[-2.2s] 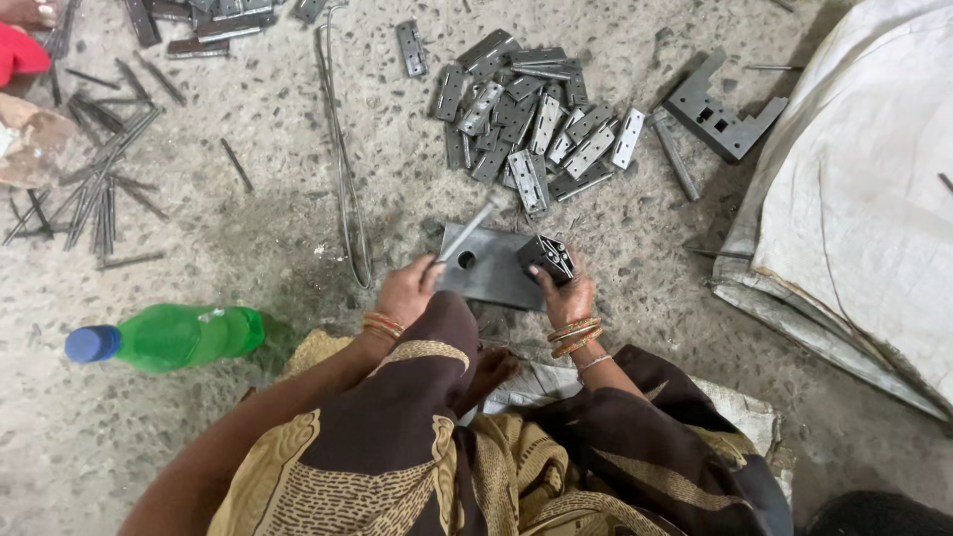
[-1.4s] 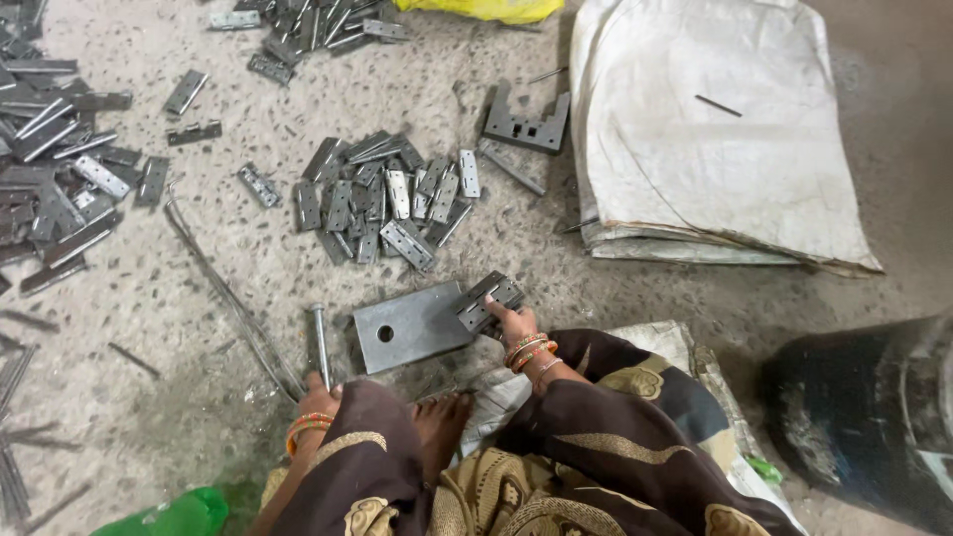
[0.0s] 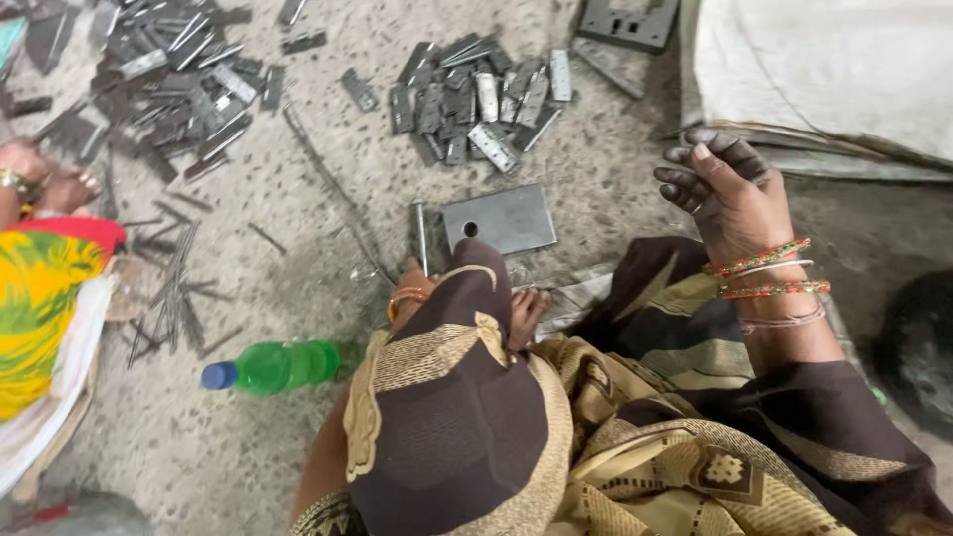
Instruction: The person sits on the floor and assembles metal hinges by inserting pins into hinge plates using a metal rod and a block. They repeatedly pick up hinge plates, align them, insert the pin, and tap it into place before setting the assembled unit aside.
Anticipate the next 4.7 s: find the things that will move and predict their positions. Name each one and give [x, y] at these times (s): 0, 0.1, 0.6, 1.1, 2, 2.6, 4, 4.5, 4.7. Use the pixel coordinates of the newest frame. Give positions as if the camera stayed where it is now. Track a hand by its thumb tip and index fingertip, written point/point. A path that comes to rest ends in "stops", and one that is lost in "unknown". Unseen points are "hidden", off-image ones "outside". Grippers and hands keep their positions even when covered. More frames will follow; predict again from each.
steel hinge: [493, 147] [493, 147] [493, 147] [493, 147] [492, 154] [470, 166] [560, 199] [568, 205] [566, 218]
left hand: [520, 295]/[513, 270] [469, 276]/[451, 254] [430, 283]/[407, 266] [464, 205]/[479, 186] [489, 194]/[489, 173] [468, 197]/[453, 184] [545, 241]/[531, 229] [569, 247]/[560, 241] [572, 249]/[566, 245]
right hand: [698, 153]/[691, 137] [642, 152]/[634, 140] [576, 170]/[569, 164] [584, 188]/[577, 185] [577, 201]/[571, 198] [566, 206]/[561, 203] [559, 201]/[549, 193] [575, 194]/[561, 185] [575, 210]/[562, 206]

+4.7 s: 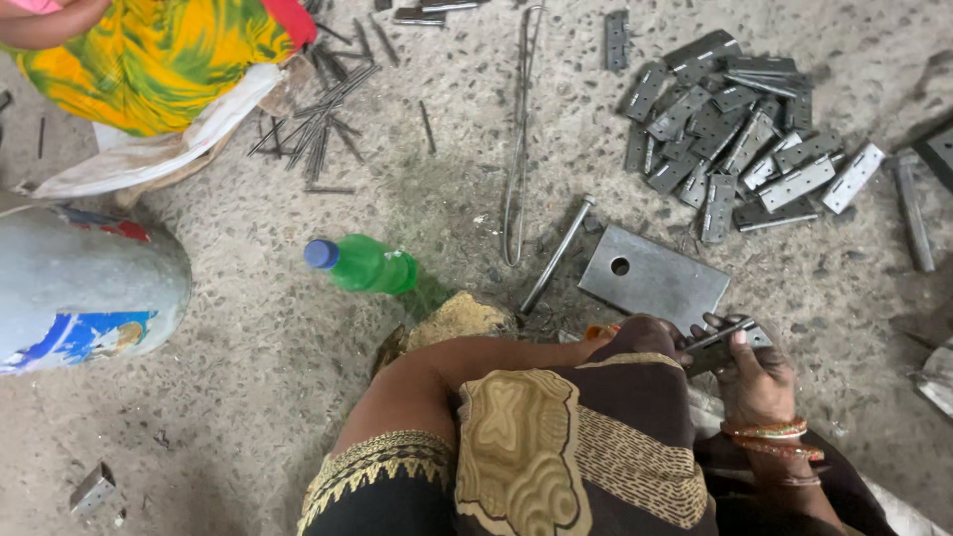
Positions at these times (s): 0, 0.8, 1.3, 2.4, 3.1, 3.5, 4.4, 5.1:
steel hinge: [724, 342] [783, 378] [732, 408] [697, 360] [724, 341] [746, 342] stops
thin metal pin: [920, 352] [920, 352] [920, 352] [872, 332] [655, 223] [647, 262] [675, 380] [689, 381]
left hand: [693, 360]/[688, 347] [708, 367]/[703, 355] [673, 345]/[671, 345] [829, 317]/[809, 321] [633, 239]/[644, 221] [621, 278]/[630, 261] [633, 375]/[655, 368] [639, 379]/[664, 370]
right hand: [738, 337]/[726, 320] [771, 373]/[763, 365] [745, 390]/[733, 385] [703, 333]/[683, 338] [738, 321]/[730, 314] [769, 325]/[753, 314] [766, 319]/[754, 311] [759, 316]/[747, 312]

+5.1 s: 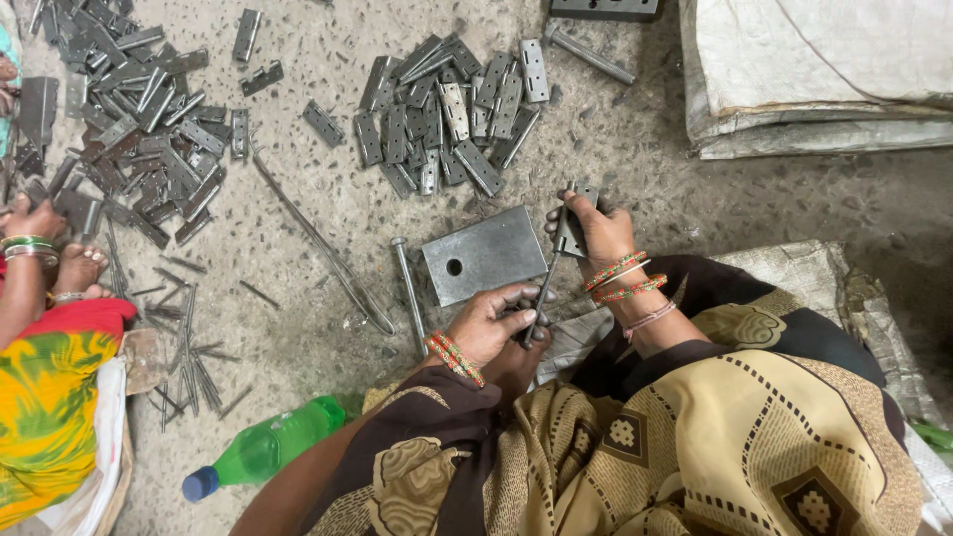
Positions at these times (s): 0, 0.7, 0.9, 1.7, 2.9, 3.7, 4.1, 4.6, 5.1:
long steel bolt: [410, 296] [410, 296] [410, 296] [410, 296] [410, 296] [410, 296] [401, 276] [411, 280] [386, 275]
steel hinge: [575, 220] [578, 217] [575, 208] [564, 206] [552, 207] [532, 221] [530, 211] [530, 214] [520, 221]
thin metal pin: [542, 295] [538, 289] [534, 267] [518, 275] [521, 260] [516, 242] [506, 241] stops
left hand: [533, 318]/[543, 295] [534, 309]/[539, 293] [529, 299]/[526, 277] [512, 283]/[525, 273] [511, 287]/[522, 275] [524, 246]/[532, 228] [448, 272]/[446, 263] [434, 315]/[422, 305] [398, 294]/[388, 297]
right hand: [569, 196]/[563, 199] [570, 193]/[568, 196] [573, 183]/[570, 182] [571, 183]/[560, 180] [553, 193]/[538, 180] [519, 229]/[508, 221] [516, 219]/[509, 209] [514, 221]/[510, 212] [508, 230]/[500, 217]

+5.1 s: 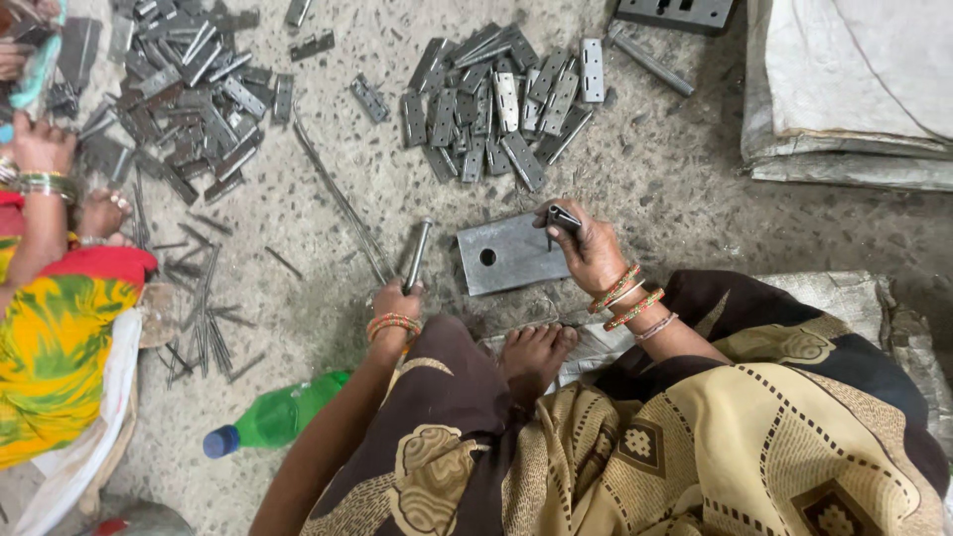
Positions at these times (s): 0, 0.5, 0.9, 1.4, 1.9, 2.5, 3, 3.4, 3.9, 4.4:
long steel bolt: [415, 259] [486, 182] [528, 193] [525, 210] [513, 213] [525, 241] [532, 229] [548, 242] [531, 241] [417, 249]
steel hinge: [563, 220] [561, 220] [555, 227] [552, 228] [553, 240] [556, 243] [555, 243] [560, 246] [560, 241] [584, 237]
left hand: [418, 280]/[407, 282] [459, 248]/[454, 214] [490, 252]/[486, 222] [494, 261]/[494, 226] [489, 272]/[486, 242] [500, 278]/[502, 250] [505, 273]/[504, 244] [511, 282]/[511, 255] [504, 278]/[504, 251] [418, 272]/[414, 265]
right hand: [549, 228]/[544, 214] [549, 228]/[545, 216] [549, 236]/[541, 219] [552, 238]/[538, 223] [549, 247]/[544, 229] [555, 251]/[548, 231] [557, 254]/[548, 235] [554, 248]/[552, 240] [555, 248]/[551, 231] [588, 216]/[586, 225]

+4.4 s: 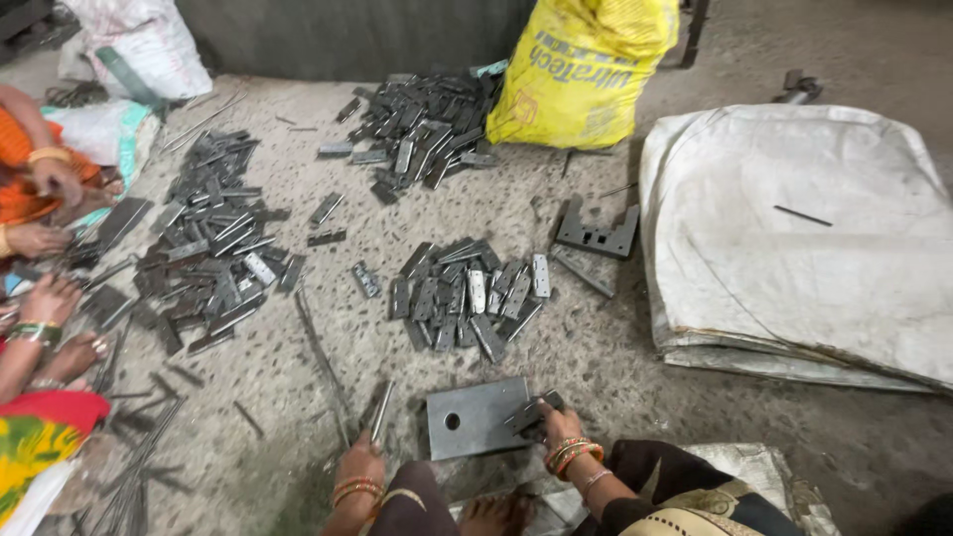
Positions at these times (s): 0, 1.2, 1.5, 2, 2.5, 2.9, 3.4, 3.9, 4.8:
long steel bolt: [381, 415] [389, 438] stops
steel hinge: [536, 414] [515, 427] [520, 423] [527, 434] [534, 409] [603, 383] [593, 398] [592, 402] [591, 405]
steel hinge: [487, 337] [487, 337] [487, 337] [487, 337] [487, 337] [487, 337] [497, 352] [490, 354] [461, 323]
left hand: [376, 442]/[373, 436] [516, 443]/[519, 434] [520, 446]/[519, 434] [515, 446]/[522, 456] [519, 421]/[528, 418] [496, 389]/[491, 381] [484, 348]/[495, 339] [474, 351]/[472, 353] [437, 349]/[431, 337]
right hand: [539, 394]/[538, 403] [520, 410]/[514, 403] [531, 406]/[514, 403] [550, 417]/[540, 428] [546, 395]/[537, 394] [601, 365]/[599, 362] [585, 379]/[580, 377] stops

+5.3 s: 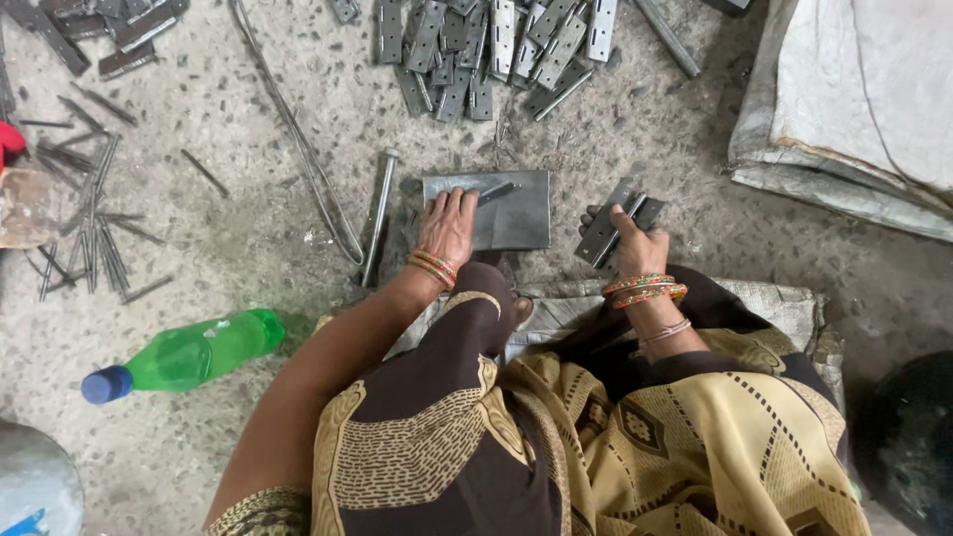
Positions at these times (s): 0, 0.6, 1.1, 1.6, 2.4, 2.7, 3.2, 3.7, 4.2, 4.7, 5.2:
steel hinge: [619, 225] [593, 220] [573, 213] [579, 219] [574, 212] [571, 214] [577, 212] [558, 230] [584, 208] [710, 175] [685, 198]
steel hinge: [485, 197] [493, 146] [487, 172] [574, 193] [572, 186] [573, 191] [581, 184] [554, 203] [553, 178] [705, 162] [679, 184]
left hand: [463, 219]/[471, 195] [475, 165]/[468, 142] [484, 194]/[466, 167] [561, 216]/[552, 187] [552, 206]/[545, 190] [540, 226]/[550, 197] [534, 221]/[548, 192] [525, 202]/[529, 195] [528, 186]/[539, 176] [470, 159]/[462, 148] [447, 106]/[441, 77]
right hand: [615, 210]/[608, 209] [592, 205]/[588, 203] [568, 194]/[566, 194] [563, 187]/[569, 201] [571, 185]/[575, 182] [570, 191]/[574, 189] [580, 185]/[584, 182] [553, 209]/[557, 204] [592, 169]/[574, 166] [702, 147]/[707, 132] [675, 170]/[674, 158]

